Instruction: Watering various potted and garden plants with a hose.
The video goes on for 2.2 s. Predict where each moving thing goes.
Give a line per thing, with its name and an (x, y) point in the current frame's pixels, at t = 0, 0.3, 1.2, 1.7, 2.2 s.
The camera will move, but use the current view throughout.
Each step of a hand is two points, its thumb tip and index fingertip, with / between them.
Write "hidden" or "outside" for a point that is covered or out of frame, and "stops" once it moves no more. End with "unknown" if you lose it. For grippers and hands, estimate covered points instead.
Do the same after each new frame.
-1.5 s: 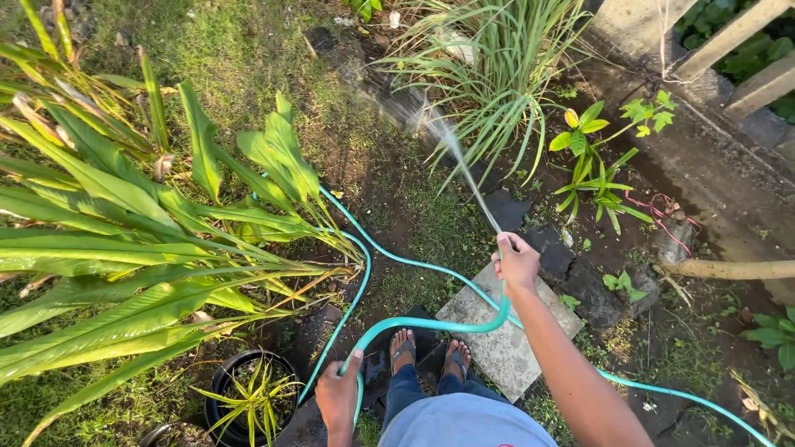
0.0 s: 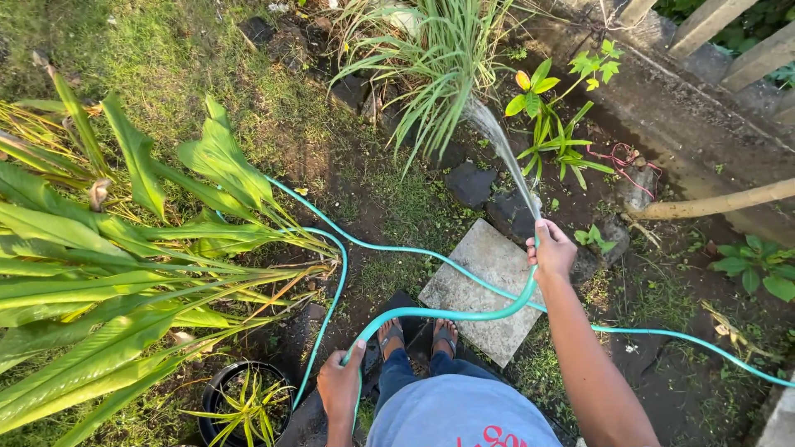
turquoise garden hose: (441, 314) (441, 313) (443, 317) (456, 331) (472, 332)
left hand: (360, 342)/(354, 364) (361, 342)/(352, 362) (360, 340)/(352, 360) (365, 336)/(356, 358) (378, 332)/(369, 353)
right hand: (539, 222)/(536, 221) (536, 218)/(534, 216) (537, 234)/(534, 232) (562, 266)/(558, 266) (596, 280)/(592, 280)

